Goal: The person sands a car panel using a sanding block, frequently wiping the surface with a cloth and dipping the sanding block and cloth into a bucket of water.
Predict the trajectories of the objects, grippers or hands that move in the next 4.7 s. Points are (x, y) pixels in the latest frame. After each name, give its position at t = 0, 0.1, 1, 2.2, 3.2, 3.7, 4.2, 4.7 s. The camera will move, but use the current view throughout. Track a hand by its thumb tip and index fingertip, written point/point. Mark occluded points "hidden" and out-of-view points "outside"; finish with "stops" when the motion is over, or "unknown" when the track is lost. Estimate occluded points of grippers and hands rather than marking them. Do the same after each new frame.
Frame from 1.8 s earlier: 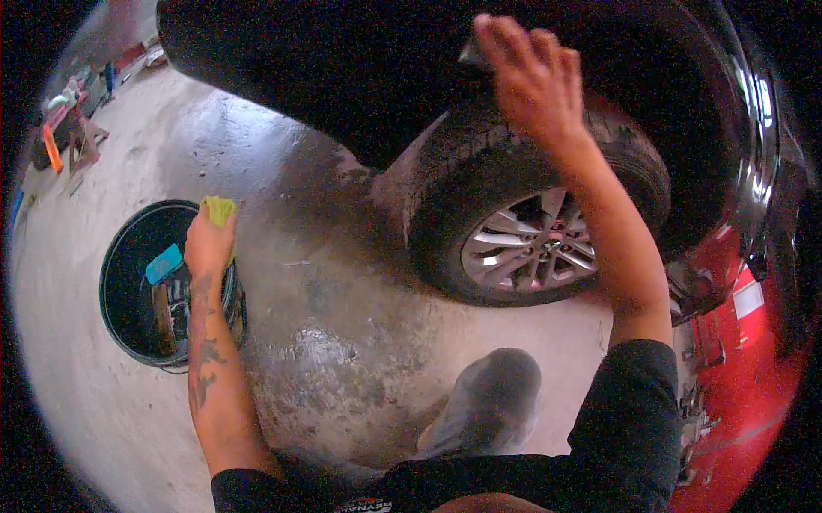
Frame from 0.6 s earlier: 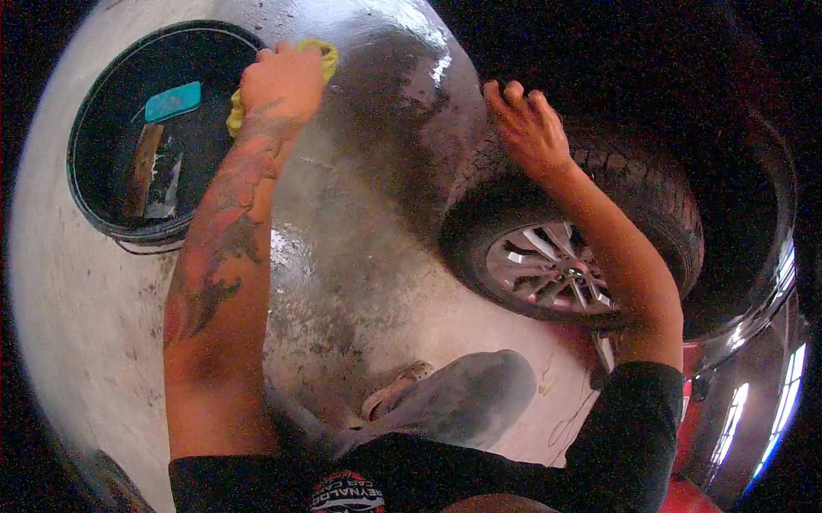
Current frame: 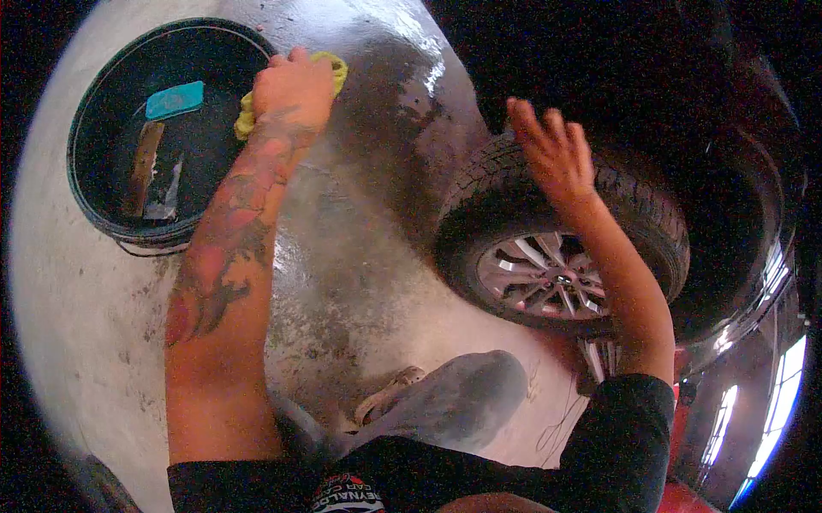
yellow cloth: (326, 73) (331, 72) (323, 67) (277, 73) (415, 127) (440, 233) (279, 88) (297, 102)
dark gray sanding block: (514, 121) (554, 118) (682, 129) (402, 292) (414, 249) (389, 265) (484, 199) (568, 176)
left hand: (313, 80)/(309, 71) (317, 81)/(315, 69) (309, 84)/(313, 55) (301, 89)/(262, 49) (391, 132)/(436, 111) (436, 239)/(441, 215) (278, 100)/(262, 72) (289, 114)/(274, 88)
right hand: (535, 143)/(512, 108) (573, 138)/(558, 95) (697, 160)/(702, 111) (406, 311)/(396, 289) (412, 260)/(408, 239) (373, 240)/(371, 222) (498, 220)/(494, 186) (577, 205)/(583, 171)

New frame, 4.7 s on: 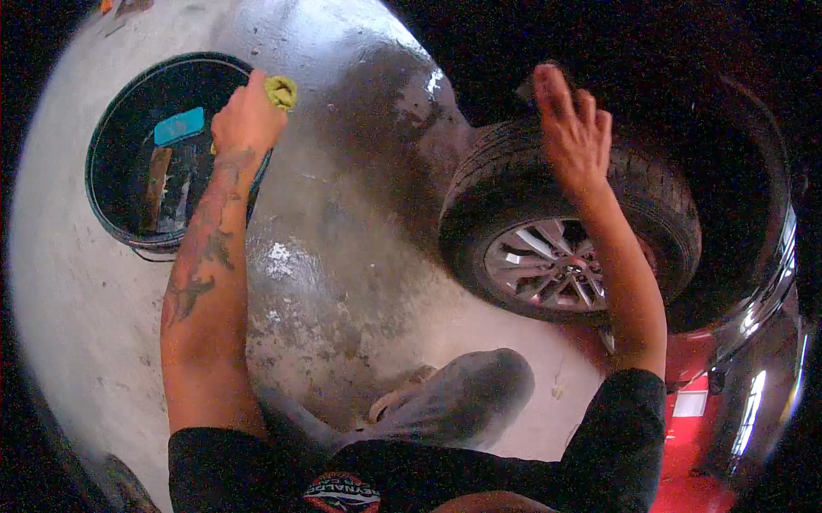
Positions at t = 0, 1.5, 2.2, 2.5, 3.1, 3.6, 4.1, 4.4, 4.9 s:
yellow cloth: (279, 94) (290, 82) (302, 81) (305, 80) (301, 80) (302, 82) stops
dark gray sanding block: (534, 85) (638, 28) hidden hidden hidden (636, 41) (597, 52) (563, 60) (469, 105)
left hand: (272, 103)/(259, 83) (284, 90)/(274, 65) (293, 87)/(285, 67) (299, 88)/(289, 65) (298, 87)/(287, 67) (297, 90)/(287, 69) stops
right hand: (558, 113)/(543, 71) (642, 41)/(641, 28) (571, 34)/(562, 26) (514, 56)/(508, 49) (524, 50)/(514, 38) (632, 48)/(636, 25) (624, 68)/(587, 33) (590, 65)/(553, 38) (491, 111)/(463, 91)

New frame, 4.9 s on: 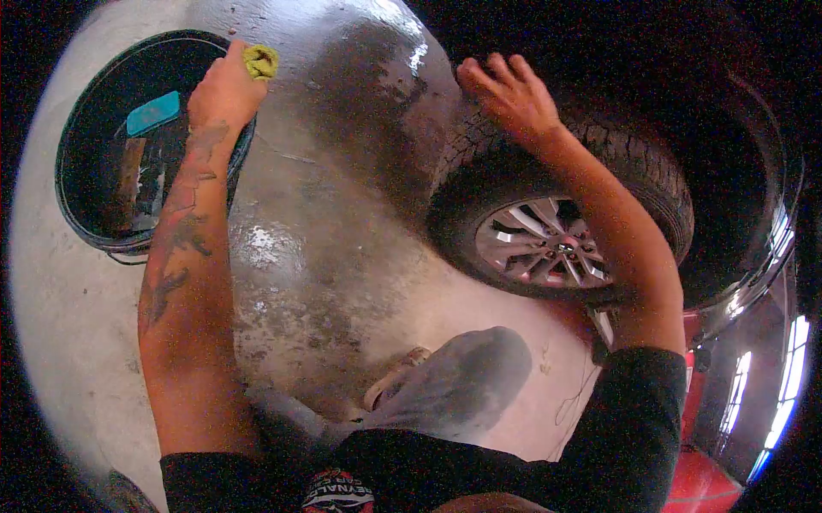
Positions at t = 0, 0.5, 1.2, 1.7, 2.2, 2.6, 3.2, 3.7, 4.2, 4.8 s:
dark gray sanding block: (467, 83) (589, 68) (662, 69) (688, 67) (642, 64) (666, 63) (679, 63) (677, 66) (688, 67) (688, 65)
right hand: (492, 93)/(462, 67) (614, 80)/(587, 36) (682, 99)/(669, 54) (684, 85)/(703, 56) (653, 93)/(662, 53) (659, 83)/(672, 51) (676, 79)/(691, 50) (676, 84)/(693, 57) (685, 91)/(699, 57) (682, 87)/(691, 49)

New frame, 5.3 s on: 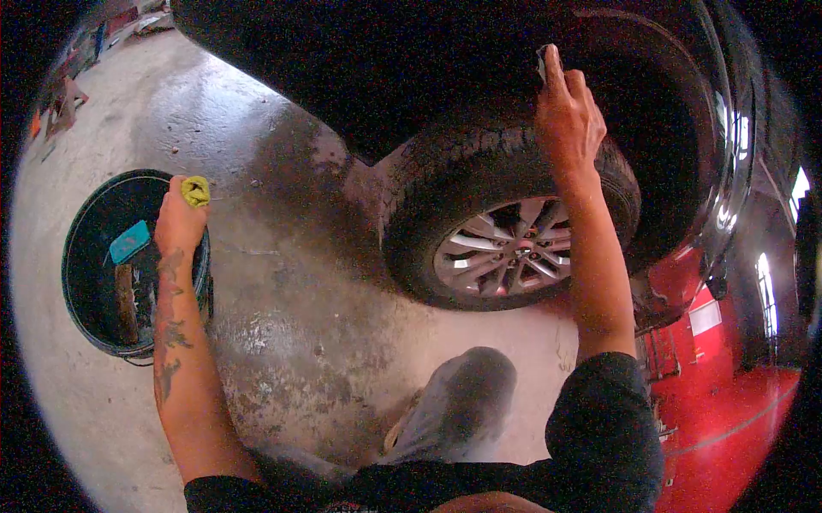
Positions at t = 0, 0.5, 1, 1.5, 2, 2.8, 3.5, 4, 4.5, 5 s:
dark gray sanding block: (545, 64) (536, 35) (547, 66) (447, 105) (492, 46) (386, 142) (334, 201) (343, 161) (352, 152) (353, 146)
right hand: (549, 81)/(549, 40) (537, 56)/(547, 40) (552, 97)/(552, 57) (470, 128)/(443, 97) (512, 68)/(486, 30) (348, 163)/(346, 149) (330, 184)/(325, 183) (377, 154)/(352, 130) (385, 147)/(369, 125) (388, 135)/(377, 112)

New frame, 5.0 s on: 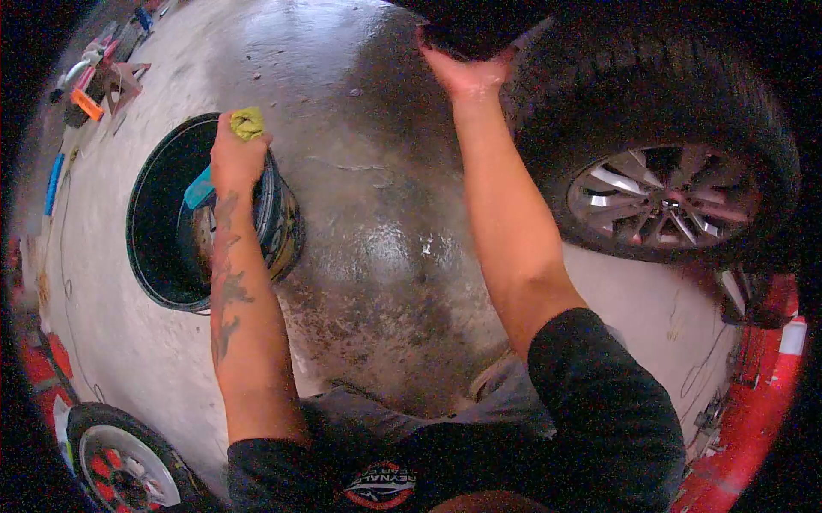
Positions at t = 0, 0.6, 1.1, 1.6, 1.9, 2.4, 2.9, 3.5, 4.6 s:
yellow cloth: (245, 124) (247, 124) (248, 124) (249, 122) (249, 123) (249, 121) (277, 73) (324, 12) (472, 81)
dark gray sanding block: (460, 45) (455, 51) (472, 68) (459, 74) (451, 49) (477, 101) (736, 59) hidden hidden
right hand: (507, 30)/(486, 0) (509, 31)/(480, 2) (539, 70)/(487, 26) (520, 68)/(478, 25) (512, 32)/outside (531, 98)/(474, 66) unknown

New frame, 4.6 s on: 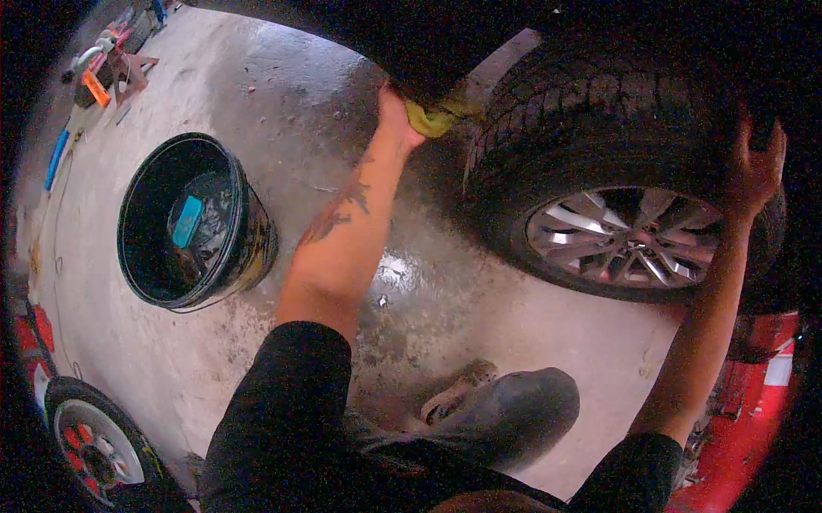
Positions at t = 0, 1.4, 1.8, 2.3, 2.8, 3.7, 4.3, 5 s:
yellow cloth: (432, 118) (386, 90) (378, 156) (416, 225) (403, 208) (234, 163) (249, 165) (241, 159)
dark gray sanding block: (760, 131) (753, 138) (682, 153) (542, 190) (413, 230) (433, 256) (422, 253) hidden
left hand: (405, 62)/(441, 53) (350, 46)/(379, 38) (396, 115)/(398, 123) (428, 239)/(405, 201) (426, 205)/(386, 178) (246, 182)/(226, 148) (250, 184)/(238, 162) (234, 174)/(229, 164)
right hand: (751, 112)/(764, 95) (744, 115)/(766, 110) (510, 179)/(528, 139) (373, 258)/(370, 232) (406, 212)/(397, 198) (433, 273)/(427, 247) (434, 265)/(415, 241) unknown

